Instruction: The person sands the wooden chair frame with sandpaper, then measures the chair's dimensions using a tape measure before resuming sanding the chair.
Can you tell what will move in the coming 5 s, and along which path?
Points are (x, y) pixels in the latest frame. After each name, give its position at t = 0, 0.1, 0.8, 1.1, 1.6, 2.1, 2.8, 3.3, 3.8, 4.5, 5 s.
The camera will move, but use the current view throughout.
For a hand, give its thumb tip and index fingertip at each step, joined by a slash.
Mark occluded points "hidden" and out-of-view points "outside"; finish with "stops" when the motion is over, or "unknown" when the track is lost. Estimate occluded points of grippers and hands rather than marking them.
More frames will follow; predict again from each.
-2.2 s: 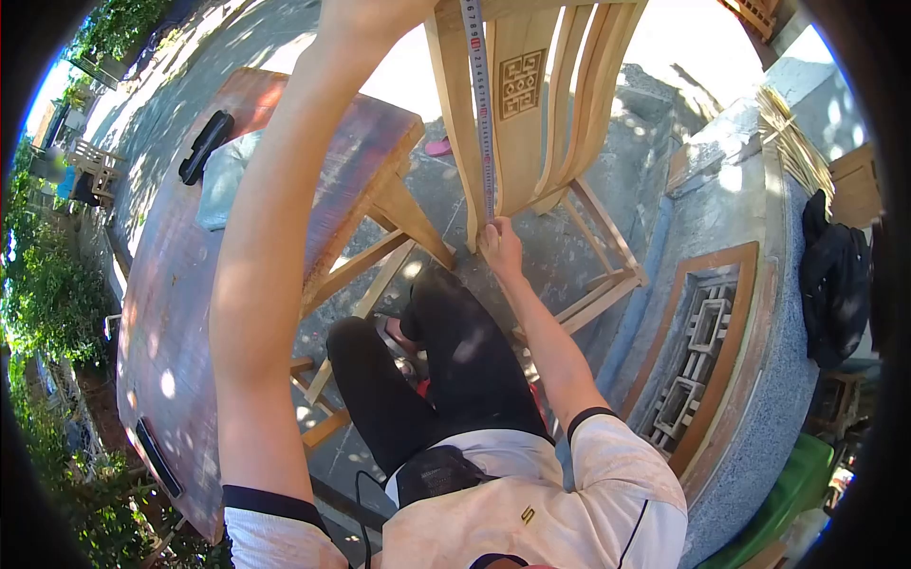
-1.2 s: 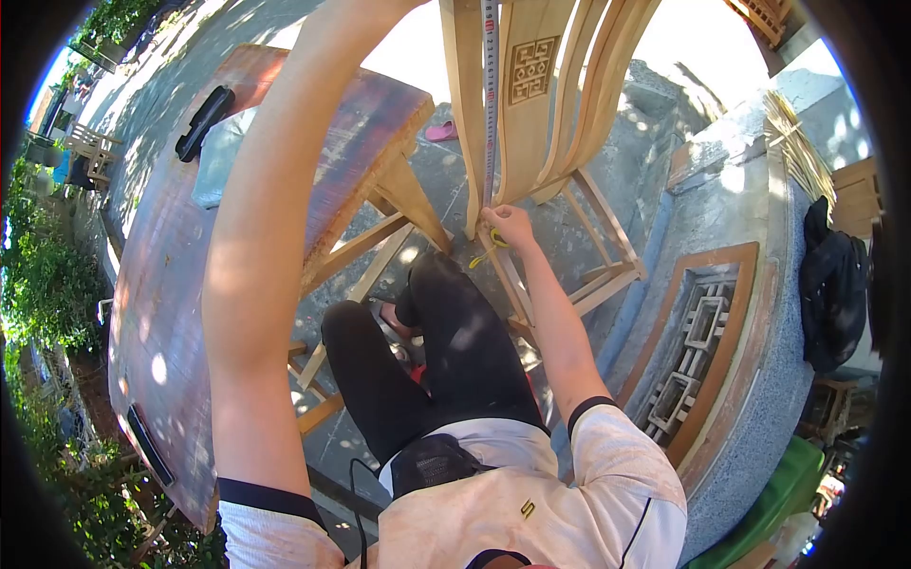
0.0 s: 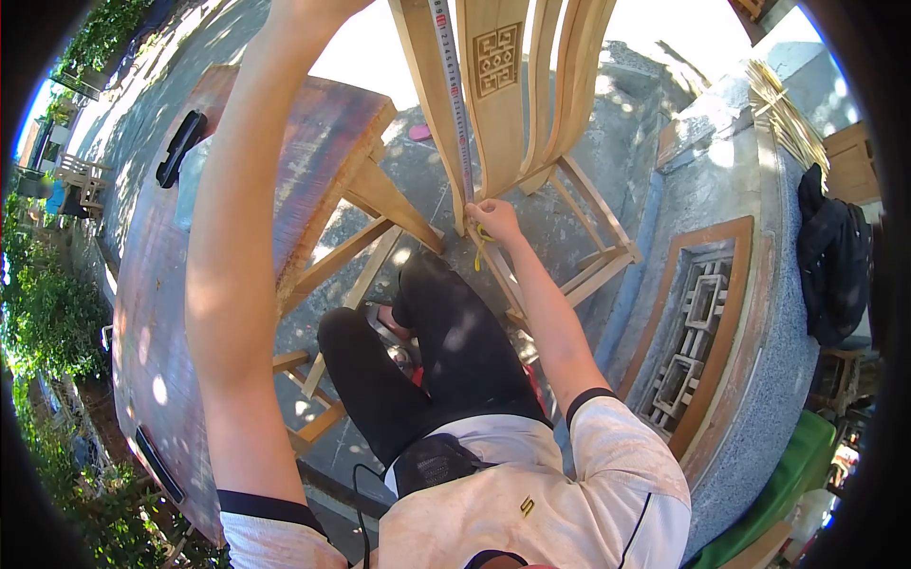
yellow tape measure: (483, 232) (483, 232) (484, 232) (484, 232) (483, 233) (481, 234) (565, 293) (563, 299) (560, 308) (258, 354) (163, 378)
right hand: (466, 207)/(478, 217) (466, 207)/(478, 217) (466, 207)/(478, 217) (466, 207)/(478, 217) (466, 207)/(478, 217) (467, 206)/(474, 216) (573, 259)/(571, 250) (566, 286)/(604, 265) (555, 253)/(567, 236) (512, 255)/(500, 245) (523, 259)/(512, 251)

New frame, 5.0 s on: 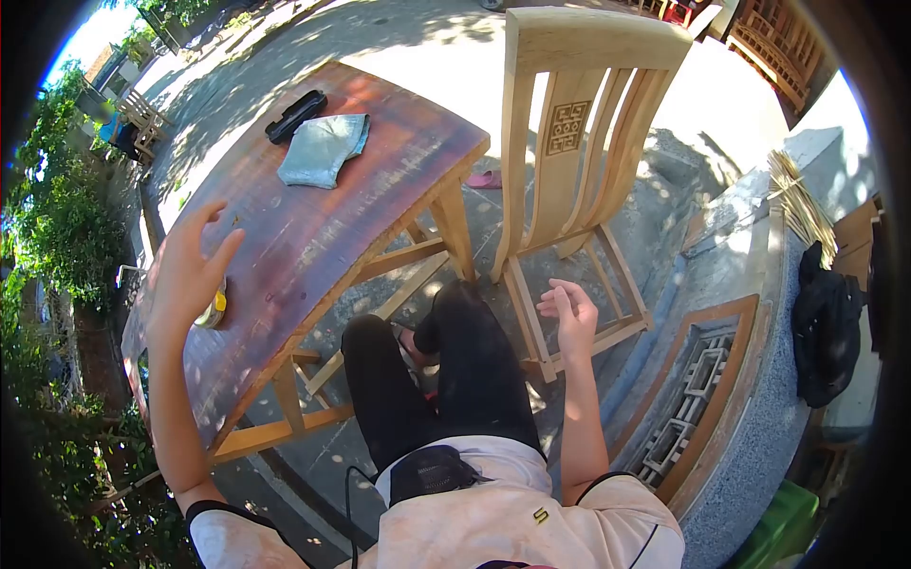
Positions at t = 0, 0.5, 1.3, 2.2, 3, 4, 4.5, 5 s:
wooden chair frame: (561, 196) (561, 196) (561, 196) (581, 177) (549, 194) (553, 201) (551, 200) (575, 181)
gray-blue sandpaper sheet: (323, 149) (358, 131) (649, 283) (558, 171) (589, 70) (575, 113) (567, 122) (548, 154)
left hand: (231, 235)/(218, 205) (329, 160)/(336, 149) (625, 293)/(629, 267) (537, 73)/(518, 78) stops
right hand: (558, 288)/(550, 283) (570, 300)/(563, 294) (640, 290)/(635, 278) (553, 198)/(558, 164) (583, 98)/(591, 56) (571, 144)/(577, 104) (570, 151)/(570, 112) (545, 174)/(549, 136)

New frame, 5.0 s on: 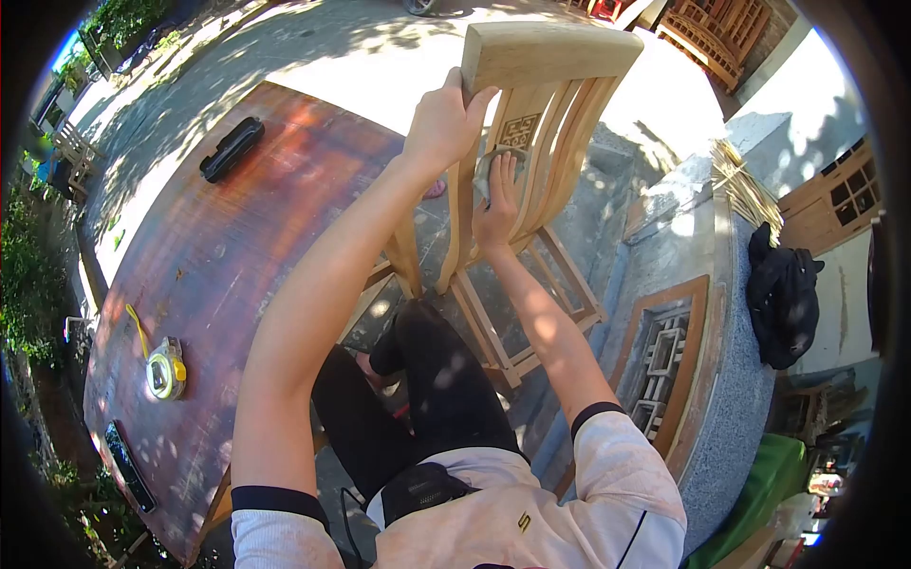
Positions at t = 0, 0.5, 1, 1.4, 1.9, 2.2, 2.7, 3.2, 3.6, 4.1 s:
wooden chair frame: (524, 192) (528, 198) (494, 209) (493, 219) (533, 187) (539, 192) (506, 205) (517, 237) (548, 259) (574, 272)
gray-blue sandpaper sheet: (498, 169) (508, 176) (527, 114) (521, 118) (507, 164) (515, 139) (494, 326) (517, 359) (529, 357) (621, 150)
left hand: (493, 91)/(464, 92) (495, 92)/(467, 92) (492, 91)/(467, 91) (494, 89)/(468, 94) (494, 87)/(468, 90) (494, 84)/(468, 92) (496, 80)/(466, 105) (524, 145)/(485, 163) (536, 211)/(506, 204) (610, 160)/(577, 80)
right hand: (495, 189)/(499, 151) (507, 198)/(504, 165) (524, 139)/(524, 97) (520, 139)/(524, 97) (508, 184)/(505, 150) (516, 166)/(512, 127) (494, 325)/(490, 330) (518, 349)/(518, 358) (537, 355)/(536, 353) (614, 164)/(619, 140)

